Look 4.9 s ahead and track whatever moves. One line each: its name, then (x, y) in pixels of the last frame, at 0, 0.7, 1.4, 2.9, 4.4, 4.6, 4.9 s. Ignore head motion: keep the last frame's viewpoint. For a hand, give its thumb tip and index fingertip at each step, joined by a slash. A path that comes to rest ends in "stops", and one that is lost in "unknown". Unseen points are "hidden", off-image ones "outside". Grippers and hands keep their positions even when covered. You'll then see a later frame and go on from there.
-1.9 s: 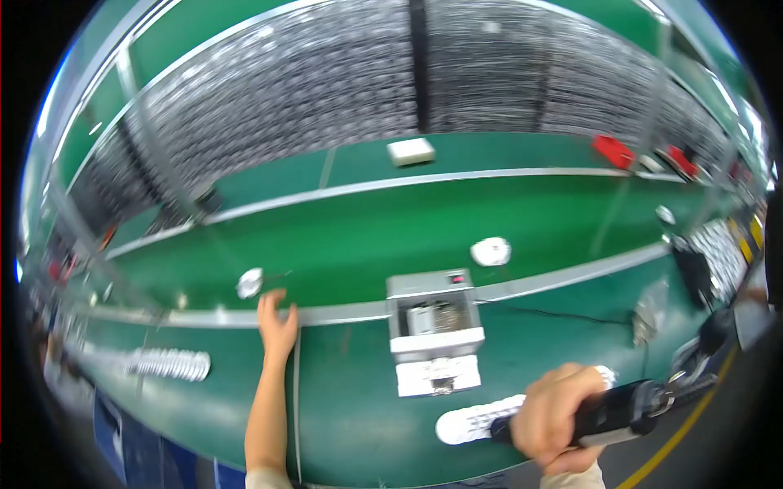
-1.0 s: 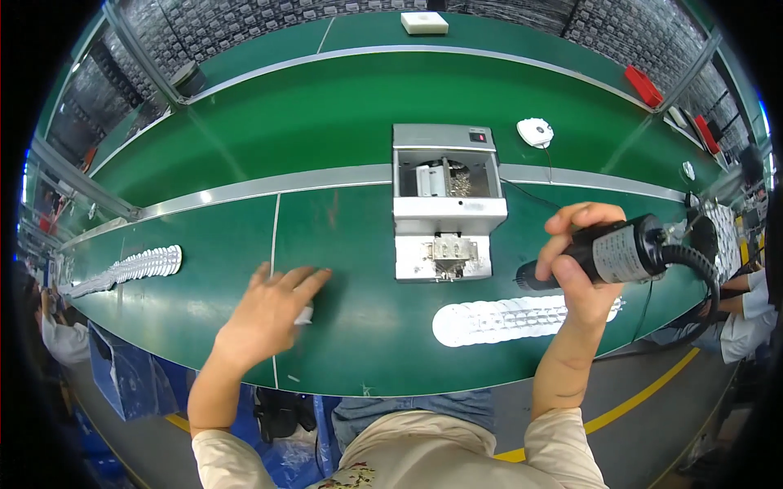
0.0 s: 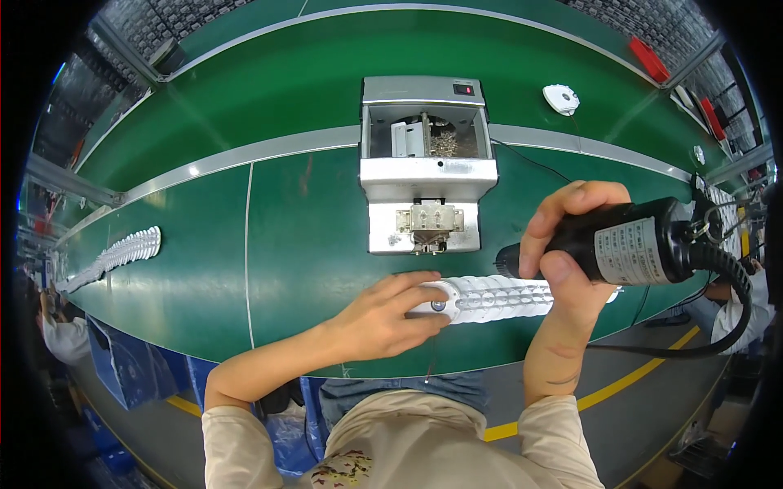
black electric screwdriver: (606, 244) (606, 216) (523, 206) (500, 292) (530, 210) (525, 181) (523, 217)
right hand: (534, 262)/(576, 193) (557, 231)/(566, 146) (453, 223)/(489, 153) (441, 311)/(461, 269) (476, 214)/(508, 131) (461, 192)/(488, 128) (462, 227)/(495, 140)

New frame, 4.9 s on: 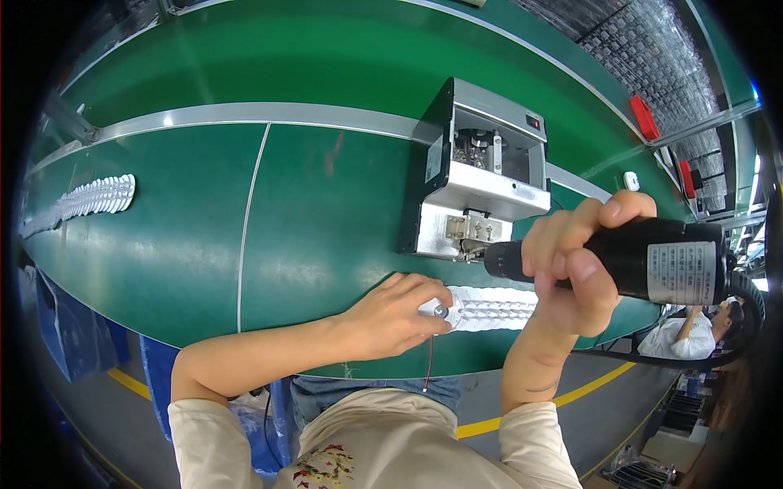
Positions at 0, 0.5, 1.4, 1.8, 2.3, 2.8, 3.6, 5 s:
black electric screwdriver: (624, 259) (614, 234) (667, 262) (604, 196) (596, 331) (564, 359) (637, 298) (569, 209)
white plastic assembly with wire: (436, 308) (435, 308) (435, 307) (435, 307) (438, 309) (438, 312) (311, 245) hidden
right hand: (580, 257)/(609, 198) (559, 237)/(584, 187) (662, 262)/(690, 189) (544, 201)/(571, 159) (554, 341)/(590, 298) (506, 360)/(542, 331) (613, 293)/(630, 261) (538, 215)/(548, 195)

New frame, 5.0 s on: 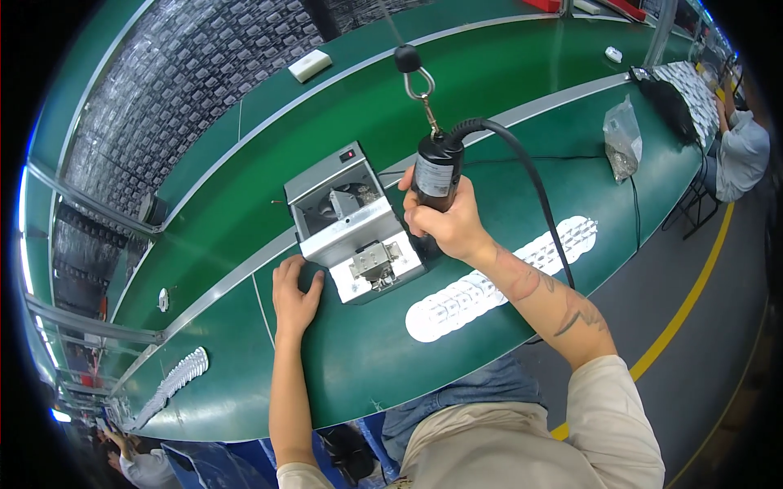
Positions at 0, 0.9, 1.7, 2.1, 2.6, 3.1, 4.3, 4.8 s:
black electric screwdriver: (436, 181) (462, 79) (499, 200) (472, 201) (453, 197) (440, 194) (450, 159) (446, 160)
left hand: (318, 277)/(304, 263) (314, 276)/(309, 269) (265, 484)/(231, 453) (244, 483)/(227, 468) outside/(241, 480) outside/(240, 480) (230, 279)/(217, 281) (251, 296)/(225, 288)
right hand: (408, 213)/(404, 191) (424, 80)/(424, 31) (480, 248)/(448, 120) (444, 253)/(414, 143) (431, 242)/(403, 144) (417, 236)/(394, 146) (410, 203)/(409, 127) (406, 204)/(404, 128)

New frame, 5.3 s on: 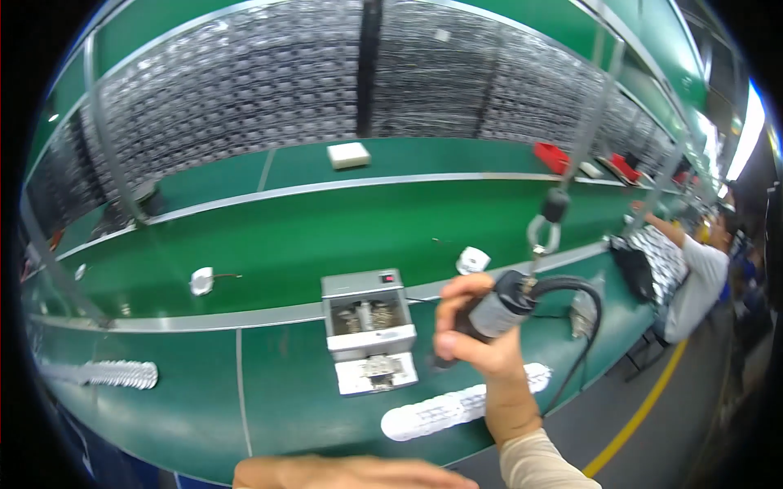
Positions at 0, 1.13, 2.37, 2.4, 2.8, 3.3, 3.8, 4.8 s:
black electric screwdriver: (489, 315) (473, 317) (487, 350) stops
white plastic assembly with wire: (202, 281) (202, 281) (267, 372) stops
left hand: outside outside (277, 389)/(261, 360) (277, 395)/(261, 367) (326, 487)/(319, 485) (333, 484)/(334, 477) (330, 470)/(333, 466) (328, 469)/(330, 463)
right hand: (439, 342)/(448, 290) (427, 344)/(432, 296) outside outside outside outside outside outside

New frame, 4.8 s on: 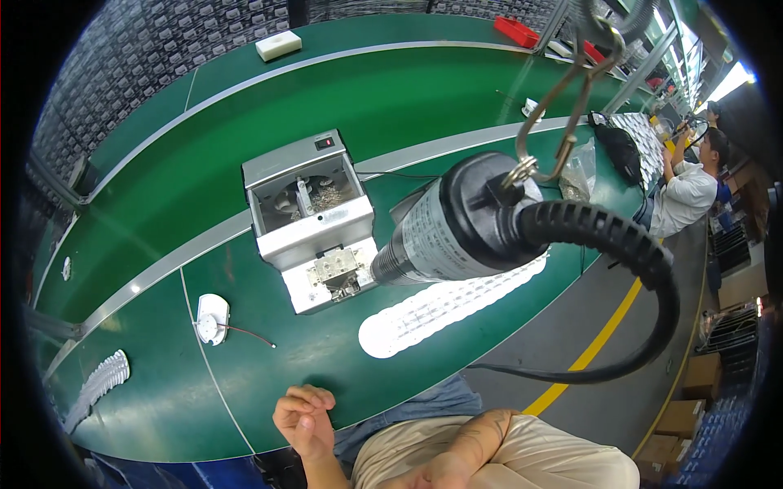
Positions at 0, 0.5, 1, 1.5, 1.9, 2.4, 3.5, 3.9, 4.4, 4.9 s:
left hand: (306, 418)/(308, 408) (295, 419)/(297, 407) outside outside outside outside outside (329, 429)/(327, 411) (289, 391)/(277, 397) (134, 294)/(139, 293)
right hand: outside (328, 446)/(312, 431) (329, 384)/(330, 377) (324, 378)/(327, 371) (321, 390)/(323, 384) (320, 395)/(317, 388) (320, 396)/(319, 388) (320, 395)/(321, 385) (310, 390)/(311, 383) (338, 408)/(325, 417)

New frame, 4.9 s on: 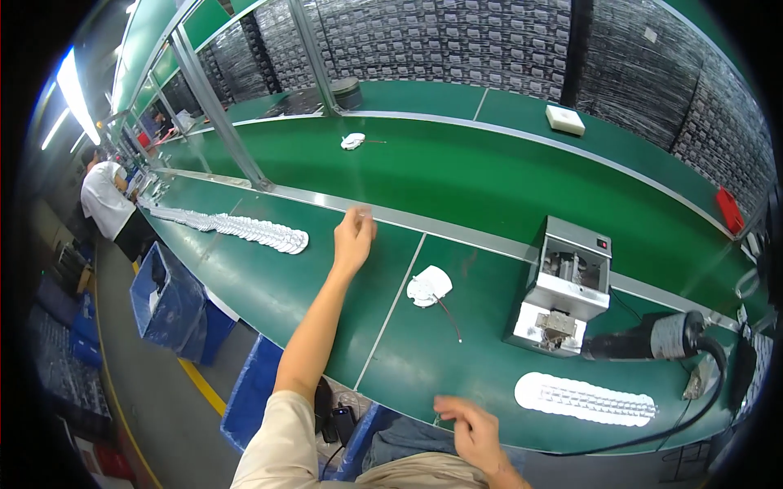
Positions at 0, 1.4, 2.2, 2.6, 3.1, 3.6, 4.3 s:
black electric screwdriver: (651, 340) (651, 340) (664, 336) (668, 349) (660, 315) (625, 295) (605, 352)
white plastic assembly with wire: (352, 142) (454, 289) (541, 384) (542, 380) (532, 383) (520, 377) (515, 376)
left hand: (369, 214)/(370, 217) (412, 307)/(446, 264) (511, 409)/(530, 404) (510, 408)/(533, 403) (504, 409)/(526, 404) (500, 406)/(517, 401) (502, 407)/(520, 401)
right hand: (456, 415)/(442, 413) (515, 428)/(539, 400) (603, 348)/(636, 310) (617, 359)/(657, 319) (627, 312)/(654, 273) (581, 297)/(605, 275) (564, 364)/(597, 337)

